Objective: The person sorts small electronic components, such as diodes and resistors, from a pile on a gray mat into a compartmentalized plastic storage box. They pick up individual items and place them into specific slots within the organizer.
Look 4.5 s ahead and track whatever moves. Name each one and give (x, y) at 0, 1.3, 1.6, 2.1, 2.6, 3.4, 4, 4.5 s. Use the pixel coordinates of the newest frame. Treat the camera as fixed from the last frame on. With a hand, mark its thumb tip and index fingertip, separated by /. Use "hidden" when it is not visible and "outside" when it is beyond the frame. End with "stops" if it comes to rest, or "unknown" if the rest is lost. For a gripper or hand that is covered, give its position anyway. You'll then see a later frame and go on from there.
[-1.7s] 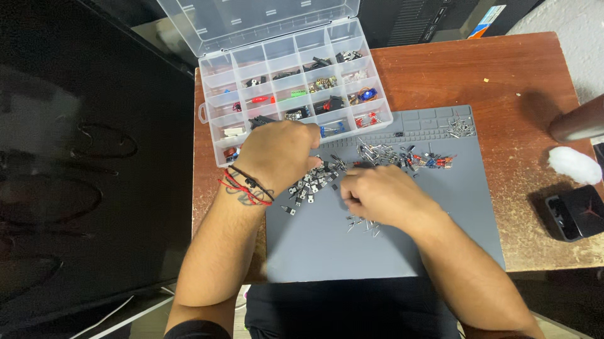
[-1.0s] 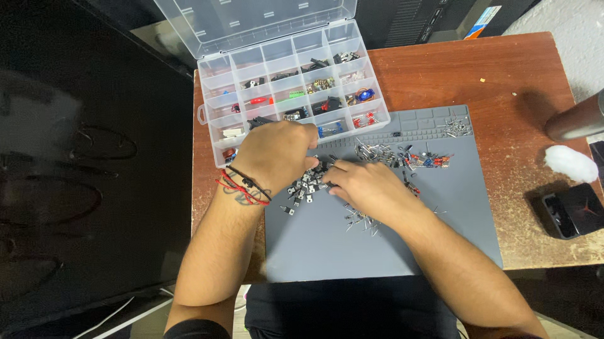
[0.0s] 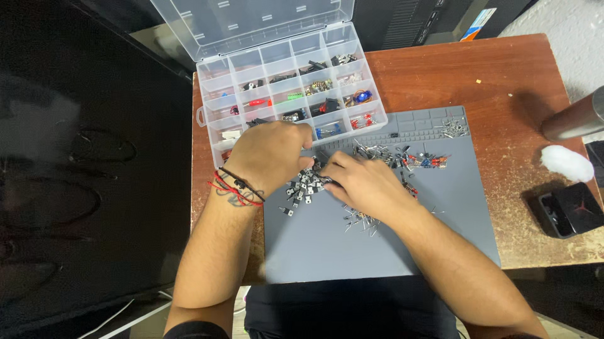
small black electronic component: hidden hidden (329, 170) (335, 153) (342, 149) (348, 145) (236, 77) hidden
left hand: (307, 159)/(301, 152) (306, 159)/(302, 152) (306, 160)/(303, 150) (328, 166)/(331, 152) (331, 153)/(332, 155) (339, 148)/(339, 150) (233, 84)/(229, 80) (233, 81)/(244, 76)
right hand: (329, 188)/(330, 177) (336, 174)/(330, 173) (340, 173)/(337, 170) (341, 151)/(342, 146) (344, 151)/(347, 148) (352, 148)/(352, 146) (348, 148)/(349, 142) (349, 147)/(349, 141)

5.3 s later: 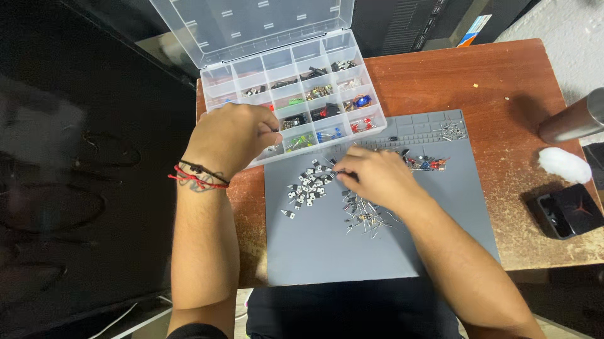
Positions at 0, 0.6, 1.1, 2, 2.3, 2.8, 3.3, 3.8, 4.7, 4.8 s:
small black transistor with metal legs: hidden (333, 165) (332, 169) (336, 165) (335, 156) (340, 153) (338, 153) (342, 147) (350, 152) (350, 152)
left hand: (269, 139)/(277, 134) (280, 149)/(283, 140) (283, 153)/(285, 139) (284, 154)/(284, 138) (301, 160)/(303, 150) (332, 155)/(331, 155) (329, 152)/(331, 152) (338, 155)/(341, 146) (349, 156)/(348, 156) (347, 156)/(348, 157)
right hand: (343, 177)/(340, 174) (344, 174)/(343, 171) (339, 169)/(337, 168) (346, 166)/(341, 165) (343, 155)/(337, 155) (348, 153)/(351, 144) (347, 150)/(344, 147) (350, 149)/(352, 148) stops

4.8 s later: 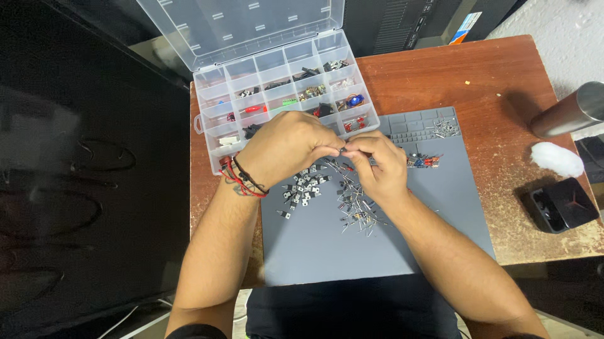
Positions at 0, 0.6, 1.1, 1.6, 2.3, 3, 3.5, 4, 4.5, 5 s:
small black transistor with metal legs: (343, 151) (344, 147) (344, 145) (342, 146) (343, 159) (334, 139) (331, 138) (330, 137) (341, 137) (349, 152)
left hand: (340, 154)/(341, 156) (342, 149)/(340, 151) (342, 149)/(339, 150) (340, 149)/(337, 152) (338, 158)/(341, 161) (325, 142)/(320, 144) (328, 144)/(333, 141) (322, 137)/(332, 136) (338, 143)/(337, 136) (343, 154)/(342, 150)
right hand: (346, 147)/(346, 147) (351, 144)/(353, 143) (348, 144)/(349, 144) (344, 148)/(347, 146) (343, 160)/(349, 163) (342, 150)/(346, 152) (375, 127)/(379, 125) (464, 129)/(451, 125) (374, 138)/(366, 124) (343, 160)/(349, 153)

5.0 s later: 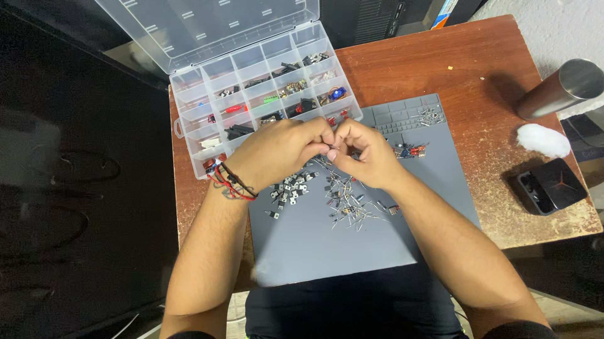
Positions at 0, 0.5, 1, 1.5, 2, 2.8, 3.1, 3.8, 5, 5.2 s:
small black transistor with metal legs: (331, 147) (331, 153) (326, 143) (330, 143) (335, 141) (358, 133) (356, 130) (352, 135) (342, 126) (343, 127)
left hand: (324, 150)/(323, 146) (321, 154)/(319, 155) (318, 143)/(318, 145) (322, 145)/(324, 142) (325, 142)/(331, 142) (355, 135)/(351, 140) (353, 133)/(358, 128) (348, 135)/(347, 138) (333, 130)/(338, 122) (338, 130)/(344, 121)
right hand: (327, 155)/(333, 148) (328, 159)/(334, 157) (330, 152)/(332, 147) (333, 141)/(333, 139) (340, 141)/(339, 139) (359, 130)/(366, 135) (359, 130)/(364, 132) (351, 128)/(354, 131) (348, 127)/(349, 125) (345, 128)/(348, 127)

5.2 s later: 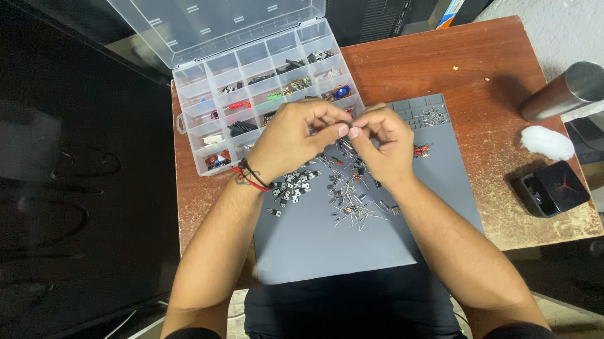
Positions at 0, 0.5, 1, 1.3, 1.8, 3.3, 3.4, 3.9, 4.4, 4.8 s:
small black transistor with metal legs: (348, 125) (348, 122) (347, 121) (347, 120) (345, 124) (326, 100) (304, 93) (336, 137) (327, 151) (323, 152)
left hand: (344, 129)/(350, 119) (343, 124)/(351, 117) (340, 122)/(346, 115) (340, 119)/(347, 115) (340, 129)/(343, 127) (322, 101)/(328, 96) (299, 98)/(304, 89) (330, 141)/(333, 131) (325, 156)/(325, 149) (319, 152)/(322, 148)
right hand: (350, 127)/(353, 126) (349, 126)/(350, 129) (349, 126)/(350, 127) (348, 128)/(350, 129) (345, 133)/(348, 134) (352, 128)/(353, 133) (352, 124)/(353, 127) (342, 134)/(338, 130) (327, 147)/(330, 151) (327, 149)/(330, 153)

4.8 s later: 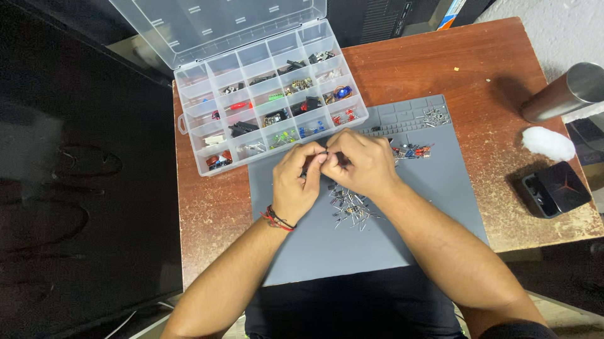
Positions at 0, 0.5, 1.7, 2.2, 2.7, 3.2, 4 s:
small black transistor with metal legs: (326, 153) (324, 158) (313, 156) (319, 157) (324, 157) (324, 154) (328, 153)
left hand: (321, 153)/(325, 149) (321, 158)/(322, 155) (315, 157)/(316, 160) (320, 159)/(319, 158) (323, 161)/(322, 159) (313, 150)/(321, 152) (326, 159)/(325, 145)
right hand: (329, 150)/(333, 154) (329, 155)/(335, 159) (438, 102)/(432, 100) (453, 115)/(443, 114) (441, 109)/(447, 108) (338, 153)/(333, 145) (332, 150)/(336, 149)

